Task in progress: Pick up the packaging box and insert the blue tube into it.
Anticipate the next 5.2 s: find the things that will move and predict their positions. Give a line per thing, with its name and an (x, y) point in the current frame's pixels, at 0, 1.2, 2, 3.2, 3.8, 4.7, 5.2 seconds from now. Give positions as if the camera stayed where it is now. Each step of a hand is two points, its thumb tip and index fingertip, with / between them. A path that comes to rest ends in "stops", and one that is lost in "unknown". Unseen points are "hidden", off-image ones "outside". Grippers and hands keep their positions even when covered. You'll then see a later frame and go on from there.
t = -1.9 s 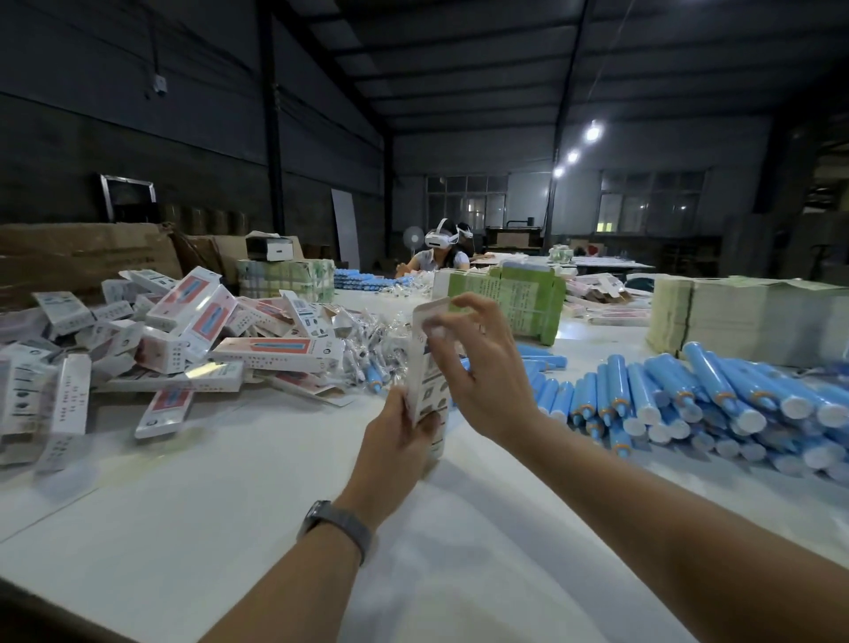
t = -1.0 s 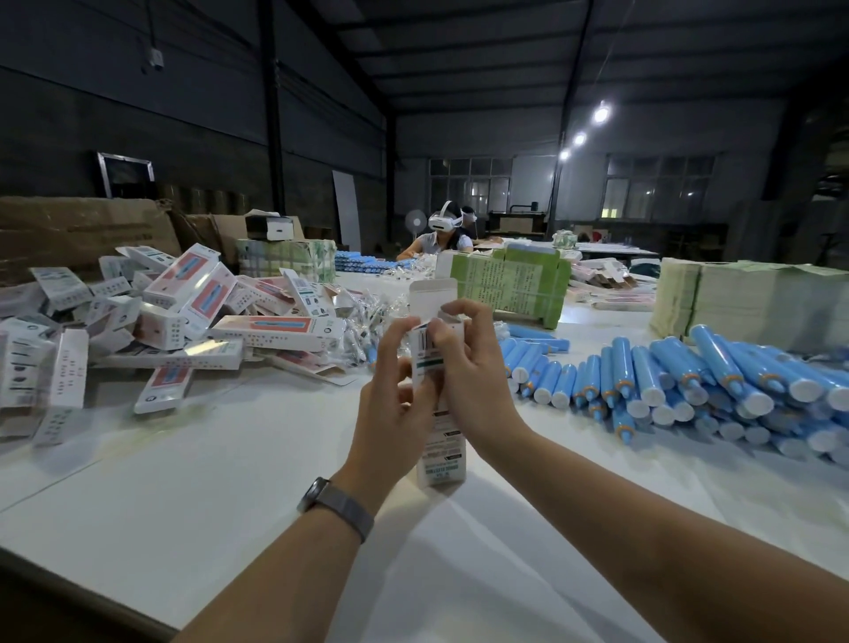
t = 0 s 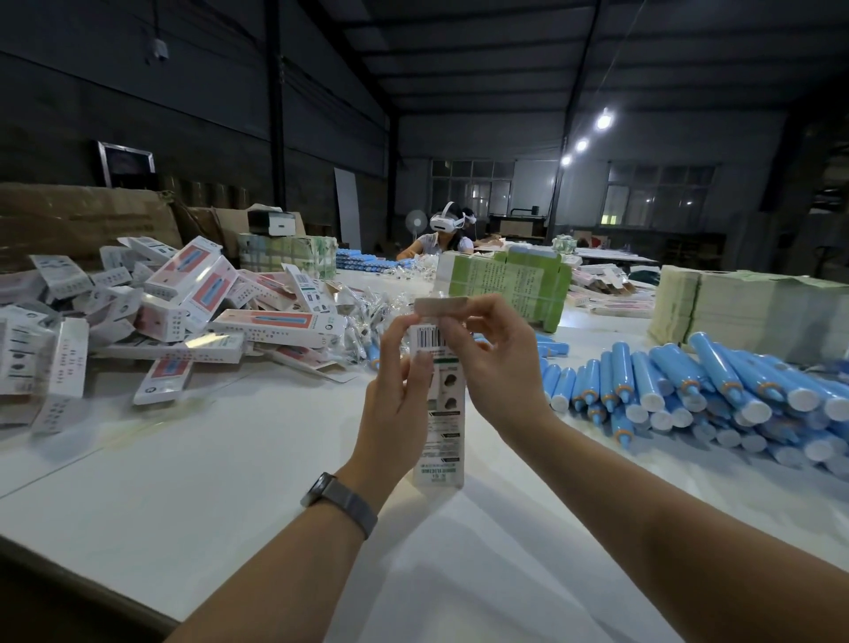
white printed packaging box: (439, 395) (436, 409) (435, 415) (434, 406) stops
left hand: (430, 351)/(431, 316) (419, 358)/(422, 319) (425, 352)/(422, 306) (425, 353)/(416, 302) (425, 353)/(428, 313) stops
right hand: (440, 320)/(456, 318) (430, 341)/(426, 332) (424, 330)/(414, 327) (420, 316)/(408, 319) (439, 320)/(430, 321) (438, 327)/(445, 331) (440, 326)/(451, 329)

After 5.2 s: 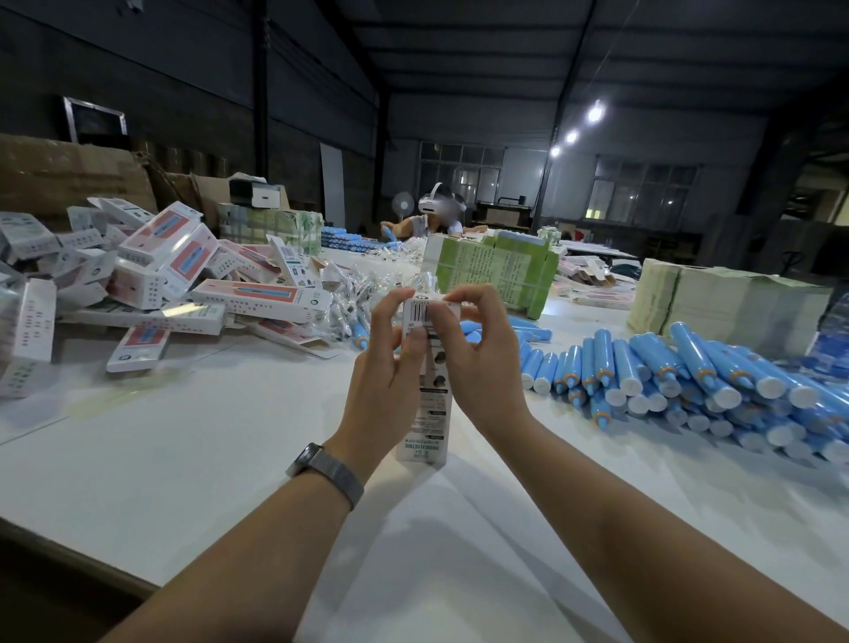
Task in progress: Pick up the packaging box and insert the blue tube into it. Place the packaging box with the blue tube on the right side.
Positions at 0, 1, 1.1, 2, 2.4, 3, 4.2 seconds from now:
white printed packaging box: (428, 381) (529, 379) (612, 386) hidden hidden hidden hidden
white printed packaging box: (139, 347) hidden hidden hidden hidden (136, 342) (418, 357)
left hand: (420, 324)/(424, 286) (417, 337)/(428, 290) (403, 337)/(408, 299) (426, 374)/(430, 361) (405, 378)/(421, 364) (150, 368)/(153, 336) (419, 252)/(462, 296)
right hand: (433, 300)/(444, 303) (502, 350)/(544, 269) (591, 346)/(611, 282) (701, 427)/(696, 397) (428, 428)/(432, 415) (419, 423)/(422, 402) (423, 412)/(419, 390)

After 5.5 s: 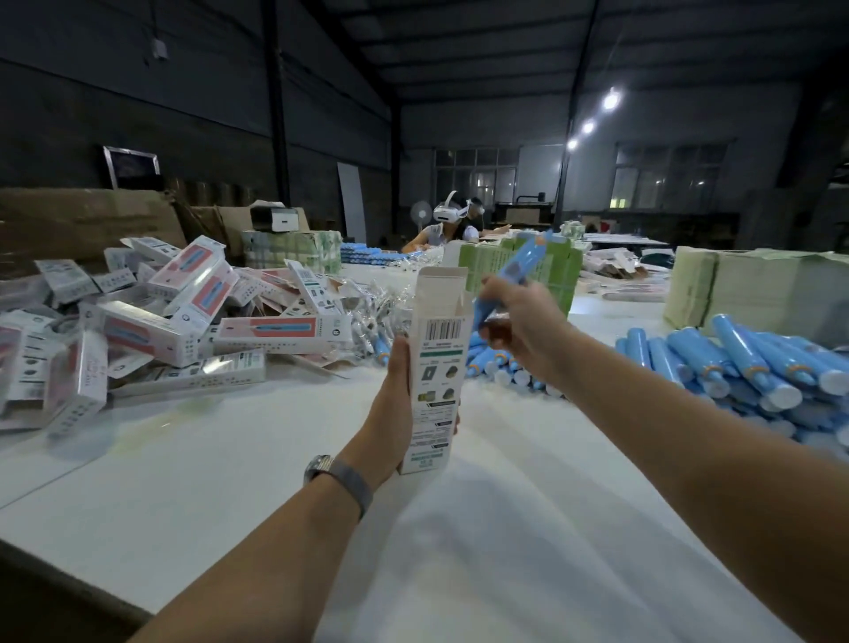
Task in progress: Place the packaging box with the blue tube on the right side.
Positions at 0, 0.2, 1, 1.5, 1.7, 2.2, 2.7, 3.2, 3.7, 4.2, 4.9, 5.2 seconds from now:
white printed packaging box: (435, 378) (425, 378) (431, 380) (412, 374) (403, 363) (400, 366) (404, 370) (409, 372) (419, 378) (415, 377) (417, 385) (417, 387)
blue tube: (508, 278) (536, 240) (453, 256) hidden hidden hidden hidden hidden hidden hidden hidden hidden
small applicator in clear wrapper: hidden hidden hidden hidden (432, 405) (449, 307) (474, 268) (439, 265) hidden hidden hidden hidden
left hand: (402, 340)/(461, 368) (392, 342)/(449, 365) (396, 342)/(446, 355) (377, 335)/(427, 334) (369, 329)/(416, 339) (367, 329)/(412, 327) (372, 335)/(409, 340) (373, 341)/(423, 352) (387, 333)/(452, 374) (393, 325)/(382, 293) (396, 331)/(406, 305) (393, 329)/(401, 298)
right hand: (479, 294)/(483, 296) (520, 226)/(515, 245) (429, 258)/(475, 180) (461, 303)/(450, 291) (444, 412)/(418, 396) (472, 318)/(457, 321) (476, 261)/(485, 224) (437, 246)/(452, 232) (423, 304)/(436, 260) (414, 308)/(430, 279) (414, 320)/(421, 312) (412, 318)/(433, 307)

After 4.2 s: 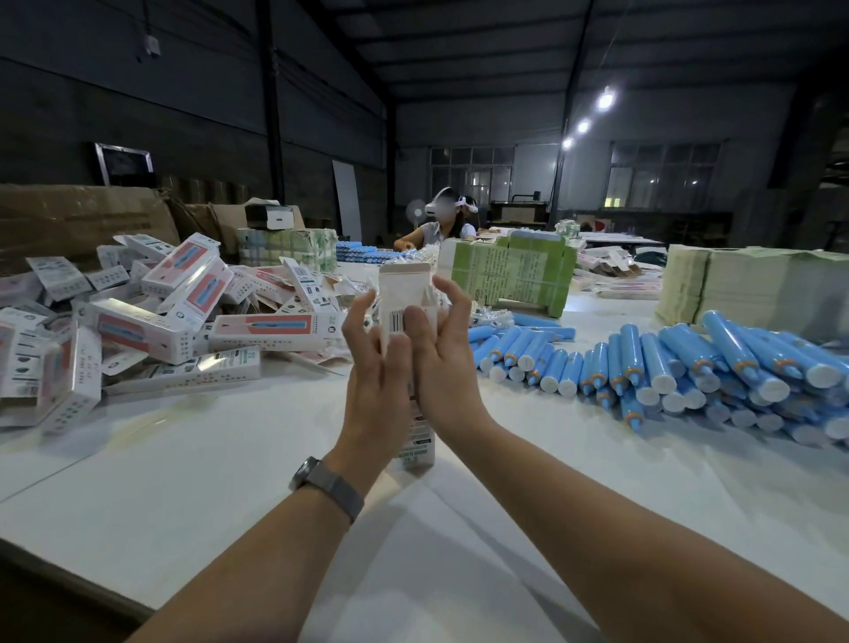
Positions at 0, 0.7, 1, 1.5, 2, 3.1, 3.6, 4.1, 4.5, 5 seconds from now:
white printed packaging box: (410, 371) (412, 379) (412, 381) (413, 387) stops
left hand: (388, 319)/(377, 288) (391, 325)/(400, 300) (388, 324)/(396, 294) (386, 323)/(399, 293) (387, 323)/(399, 301) (393, 323)/(386, 278) (389, 324)/(394, 291) (390, 320)/(391, 274) (390, 319)/(395, 278) (388, 323)/(399, 298)
right hand: (409, 302)/(425, 275) (409, 315)/(415, 307) (407, 313)/(428, 302) (400, 319)/(406, 308) (403, 309)/(399, 309) (399, 289)/(395, 299) (406, 291)/(396, 298) (408, 297)/(421, 303) (410, 296)/(423, 305) (416, 282)/(426, 311)

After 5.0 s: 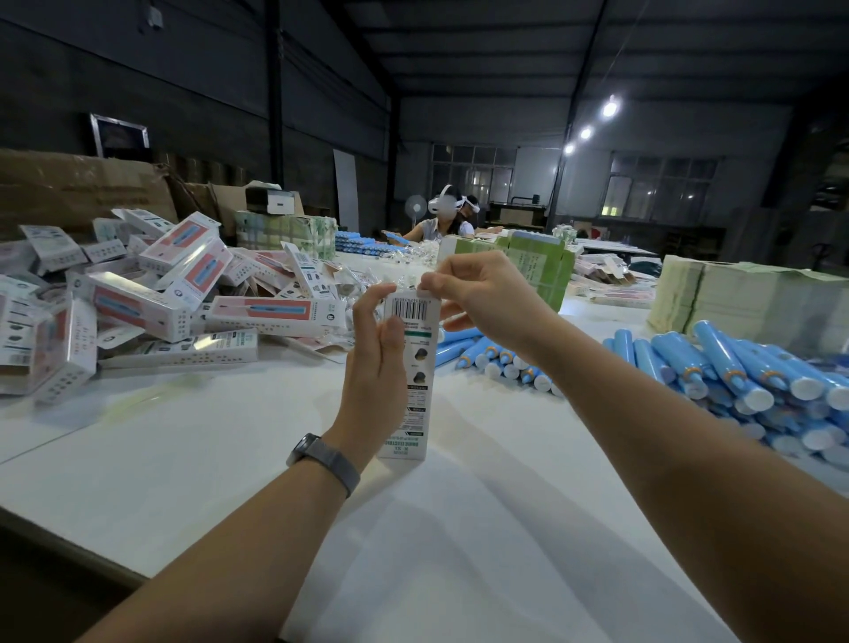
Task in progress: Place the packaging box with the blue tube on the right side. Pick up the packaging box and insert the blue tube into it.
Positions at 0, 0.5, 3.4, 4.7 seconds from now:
left hand: (394, 311)/(407, 288) (394, 312)/(403, 292) (415, 358)/(423, 355) (317, 335)/(317, 314)
right hand: (423, 272)/(431, 302) (427, 286)/(428, 308) (586, 406)/(583, 381) (416, 428)/(417, 416)

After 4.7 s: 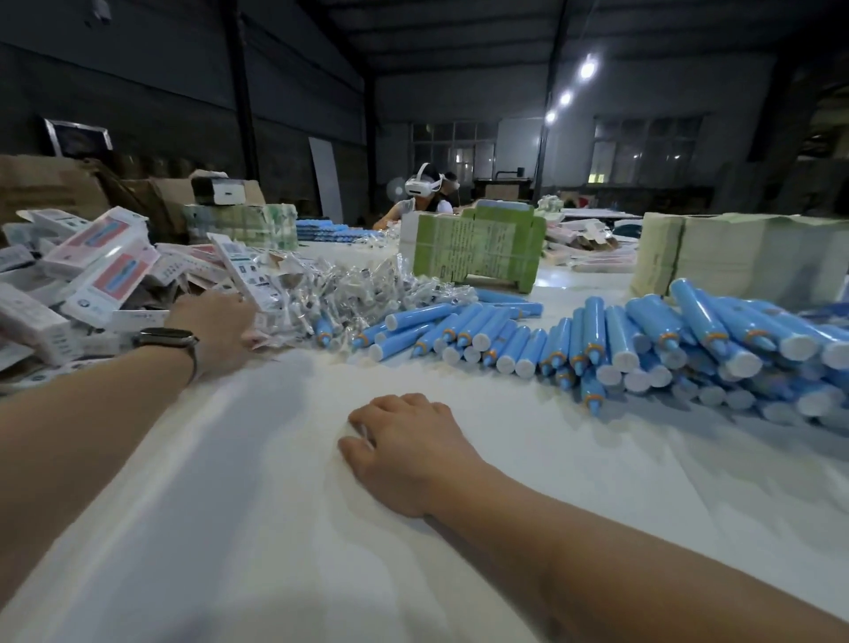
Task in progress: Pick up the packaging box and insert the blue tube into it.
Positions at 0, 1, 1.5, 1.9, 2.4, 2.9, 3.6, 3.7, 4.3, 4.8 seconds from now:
white printed packaging box: hidden (377, 335) (384, 344) (383, 341) (379, 334) (380, 333) (253, 292) (233, 293) (305, 306) (354, 313)
blue tube: hidden hidden hidden (470, 264) (429, 166) (386, 238) hidden hidden hidden hidden
small applicator in clear wrapper: hidden hidden hidden hidden hidden hidden hidden hidden (362, 245) (365, 222)
left hand: (247, 333)/(247, 308) (376, 349)/(360, 333) (387, 360)/(366, 339) (389, 357)/(372, 336) (385, 357)/(362, 334) (380, 355)/(361, 335) (268, 328)/(243, 316) (258, 329)/(231, 317) (317, 326)/(295, 312) (352, 340)/(339, 320)
right hand: (347, 434)/(356, 418) (469, 358)/(461, 313) (482, 345)/(487, 343) (444, 295)/(440, 285) (382, 185)/(396, 191) (373, 185)/(377, 168) (349, 328)/(344, 304) (333, 340)/(328, 319) (349, 269)/(376, 218) (368, 245)/(365, 197)

